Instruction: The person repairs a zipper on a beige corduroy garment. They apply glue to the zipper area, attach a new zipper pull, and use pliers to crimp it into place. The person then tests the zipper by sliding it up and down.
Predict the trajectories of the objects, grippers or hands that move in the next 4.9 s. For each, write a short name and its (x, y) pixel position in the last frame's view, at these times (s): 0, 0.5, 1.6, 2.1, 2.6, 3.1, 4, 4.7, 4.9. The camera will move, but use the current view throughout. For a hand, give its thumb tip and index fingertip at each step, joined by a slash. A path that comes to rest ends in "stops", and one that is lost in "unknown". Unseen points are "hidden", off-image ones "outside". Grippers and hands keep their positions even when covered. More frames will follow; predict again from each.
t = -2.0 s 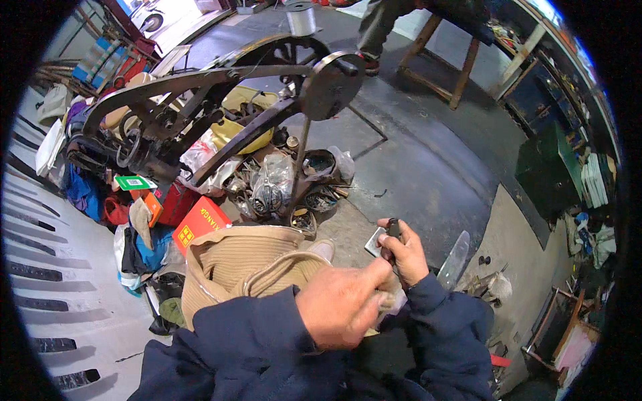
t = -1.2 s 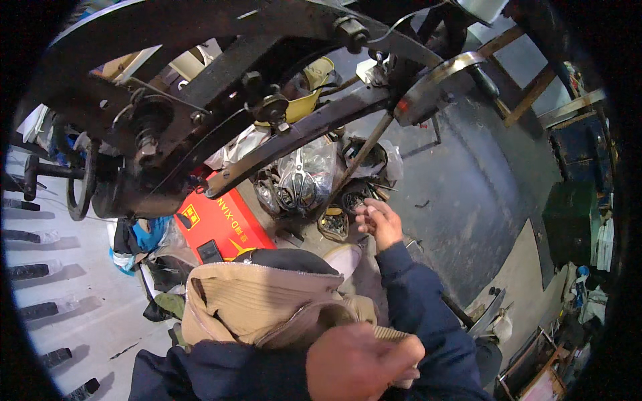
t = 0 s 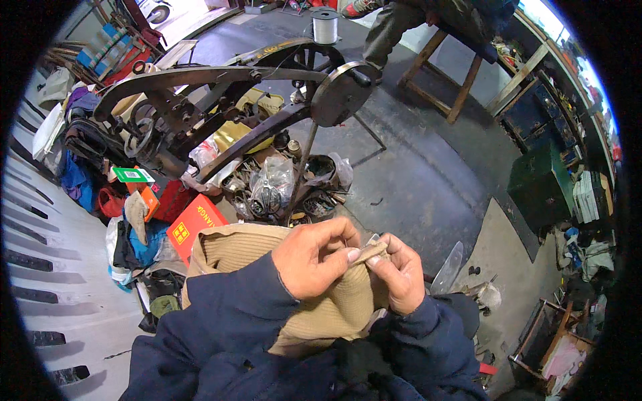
beige ribbed zippered garment: (301, 286) (277, 268) (294, 280) (293, 277) (297, 277) (288, 271) (290, 272) (287, 264) (289, 278)
small white glue bottle: hidden hidden hidden hidden hidden hidden hidden (285, 193) (346, 199)
left hand: (354, 251)/(353, 250) (374, 263)/(373, 251) (282, 251)/(284, 252) (290, 252)/(291, 250) (305, 255)/(307, 249) (266, 222)/(265, 214) (266, 221)/(267, 217) (272, 189)/(270, 186) (332, 184)/(331, 176)
right hand: (369, 255)/(365, 247) (390, 257)/(384, 250) (363, 243)/(368, 249) (360, 246)/(363, 254) (363, 244)/(366, 254) (356, 236)/(361, 250) (355, 246)/(357, 255) (358, 240)/(351, 237) (350, 248)/(347, 237)

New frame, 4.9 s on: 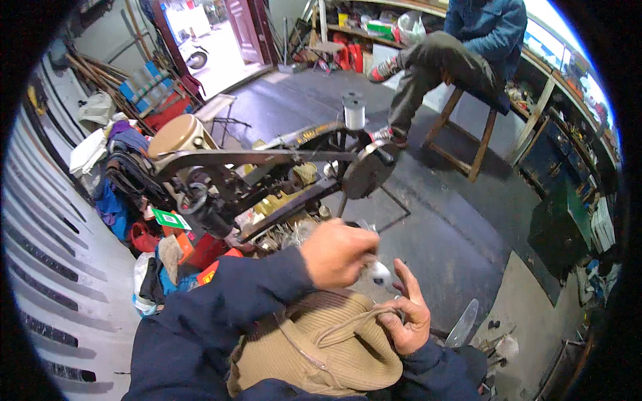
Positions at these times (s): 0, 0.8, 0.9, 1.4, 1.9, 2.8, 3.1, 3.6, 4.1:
beige ribbed zippered garment: (323, 341) (328, 336) (317, 338) (305, 335) (298, 328) stops
small white glue bottle: (379, 275) (452, 304) (450, 307) (429, 314) (405, 313) (415, 327) (427, 327) (424, 337) (423, 337)
left hand: (367, 261)/(367, 254) (415, 318)/(416, 294) (408, 331)/(410, 311) (398, 330)/(398, 323) (381, 331)/(375, 326) (382, 326)/(378, 324) (376, 323)/(372, 325) stops
right hand: (380, 317)/(378, 307) (423, 323)/(425, 318) (423, 324)/(424, 318) (402, 330)/(406, 321) (392, 331)/(390, 326) (400, 331)/(404, 312) (413, 335)/(427, 299) (416, 342)/(422, 324) (414, 340)/(419, 325)

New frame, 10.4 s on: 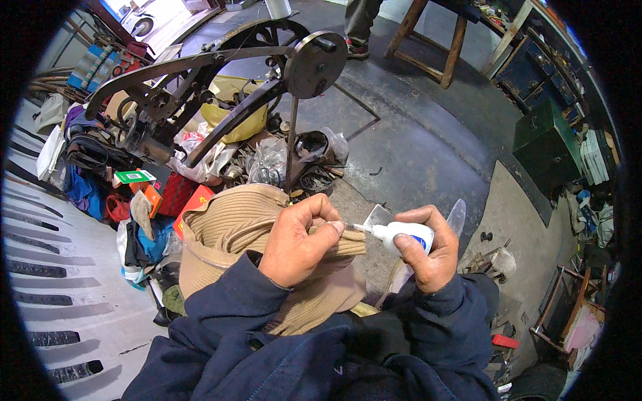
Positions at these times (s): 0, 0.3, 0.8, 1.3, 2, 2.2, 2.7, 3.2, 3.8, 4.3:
beige ribbed zippered garment: (249, 239) (251, 240) (258, 244) (275, 273) (287, 286) (281, 274) (325, 295) (321, 292) stops
small white glue bottle: (405, 237) (422, 221) (429, 203) (437, 207) (436, 212) (433, 211) (397, 229) (387, 231) stops
left hand: (339, 228)/(335, 231) (339, 227)/(335, 230) (342, 228)/(346, 217) (350, 242)/(351, 238) (276, 221)/(275, 217) (273, 189)/(260, 182) (341, 239)/(340, 227) (346, 242)/(346, 223) (341, 231)/(339, 221) (340, 250)/(344, 233)
right hand: (396, 238)/(400, 222) (420, 220)/(421, 201) (423, 211)/(422, 189) (430, 213)/(431, 191) (424, 220)/(427, 197) (420, 219)/(422, 197) (383, 238)/(387, 215) (367, 241)/(373, 220) (364, 242)/(360, 229) (364, 246)/(359, 233)

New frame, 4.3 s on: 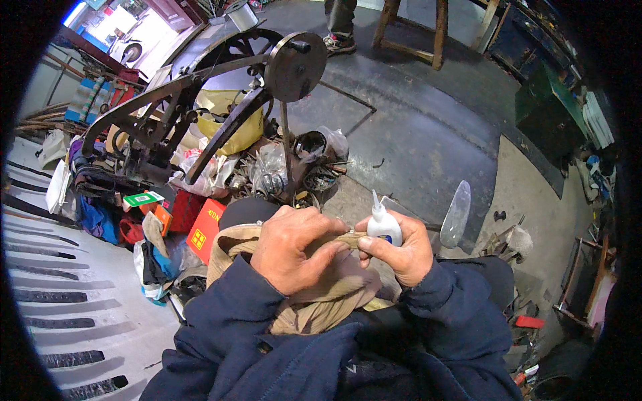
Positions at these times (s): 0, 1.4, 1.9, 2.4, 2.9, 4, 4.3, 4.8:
beige ribbed zippered garment: (319, 289) (311, 298) (310, 299) (310, 299) (310, 298) (277, 243) (313, 277) (313, 277)
small white glue bottle: (383, 228) (395, 244) (395, 243) (399, 242) (407, 235) (382, 215) (382, 216) (382, 210)
left hand: (337, 248)/(339, 230) (331, 246)/(333, 234) (330, 246)/(333, 233) (330, 245)/(333, 233) (329, 243)/(332, 231) (380, 234)/(377, 200) (380, 231)/(378, 200) (383, 229)/(381, 197)
right hand: (362, 241)/(356, 228) (386, 252)/(387, 234) (384, 252)/(386, 233) (388, 249)/(389, 232) (398, 240)/(399, 221) (373, 225)/(383, 211) (380, 224)/(388, 206) (378, 220)/(386, 206)

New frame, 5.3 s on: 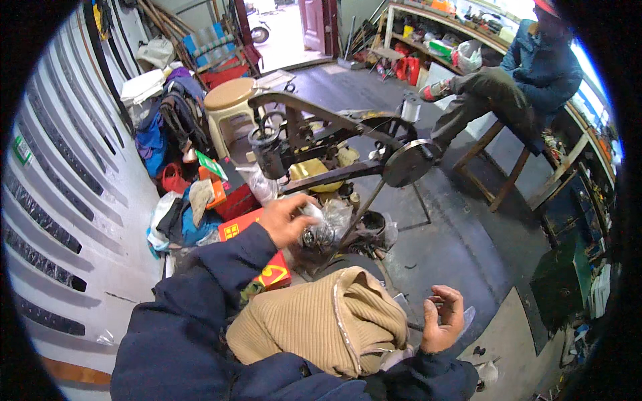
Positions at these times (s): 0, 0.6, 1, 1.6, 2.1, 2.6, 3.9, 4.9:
small white glue bottle: (312, 213) (320, 258) (321, 262) (321, 262) hidden hidden hidden hidden
left hand: (315, 225)/(315, 210) (316, 262)/(322, 253) (317, 264)/(325, 255) (318, 266)/(322, 258) (317, 261)/(322, 252) (309, 272)/(310, 265) (324, 327)/(329, 323) (340, 312)/(358, 292)
right hand: (428, 304)/(437, 290) (419, 303)/(425, 294) (412, 300)/(416, 294) (409, 302)/(411, 297) (406, 300)/(409, 297) (407, 301)/(409, 295) (381, 322)/(378, 319) (336, 325)/(342, 302)

